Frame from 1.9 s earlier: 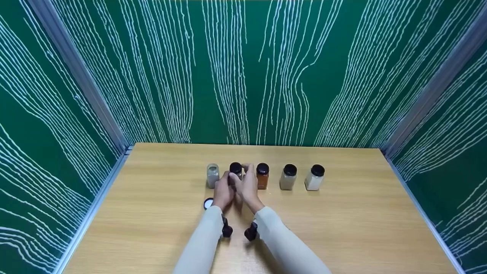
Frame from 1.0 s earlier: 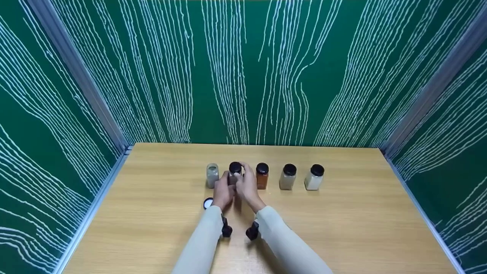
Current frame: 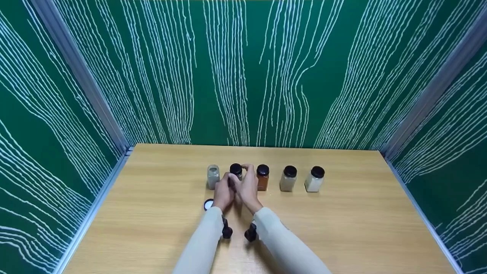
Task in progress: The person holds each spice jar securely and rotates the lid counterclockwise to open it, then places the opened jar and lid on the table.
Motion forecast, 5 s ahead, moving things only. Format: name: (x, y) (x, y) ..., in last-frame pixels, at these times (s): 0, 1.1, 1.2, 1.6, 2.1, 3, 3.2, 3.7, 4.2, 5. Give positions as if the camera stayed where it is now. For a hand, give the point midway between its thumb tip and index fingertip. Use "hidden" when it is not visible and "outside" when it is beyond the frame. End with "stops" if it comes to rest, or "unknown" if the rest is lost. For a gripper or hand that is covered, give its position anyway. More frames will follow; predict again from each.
black screw lid with white liner: (236, 168) (236, 165) (236, 166) (236, 164) (239, 166) (240, 167) (241, 168) (243, 173) (243, 177) (245, 188)
right hand: (246, 168) (247, 165) (247, 164) (248, 163) (248, 163) (247, 164) (248, 164) (250, 170) (250, 173) (253, 186)

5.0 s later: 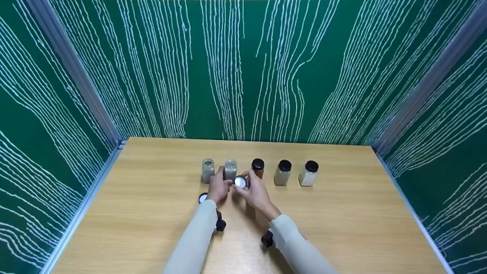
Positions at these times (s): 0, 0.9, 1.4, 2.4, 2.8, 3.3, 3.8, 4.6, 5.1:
black screw lid with white liner: (240, 182) (236, 195) (232, 199) (229, 198) stops
left hand: (240, 173) (240, 173) (240, 173) (240, 174) (239, 173) (239, 173) (238, 171) (239, 177) (247, 182)
right hand: (248, 180) (243, 195) (241, 198) (238, 197) (240, 196) (248, 191) (259, 187) (273, 184) (276, 182)

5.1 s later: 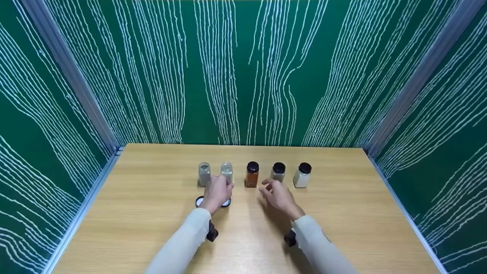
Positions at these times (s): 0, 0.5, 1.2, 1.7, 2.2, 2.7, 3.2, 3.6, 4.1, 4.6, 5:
left hand: (242, 185) (250, 181) (258, 175) stops
right hand: (271, 184) (271, 178) (269, 172) (269, 171) (267, 170) (267, 167) (264, 166) stops

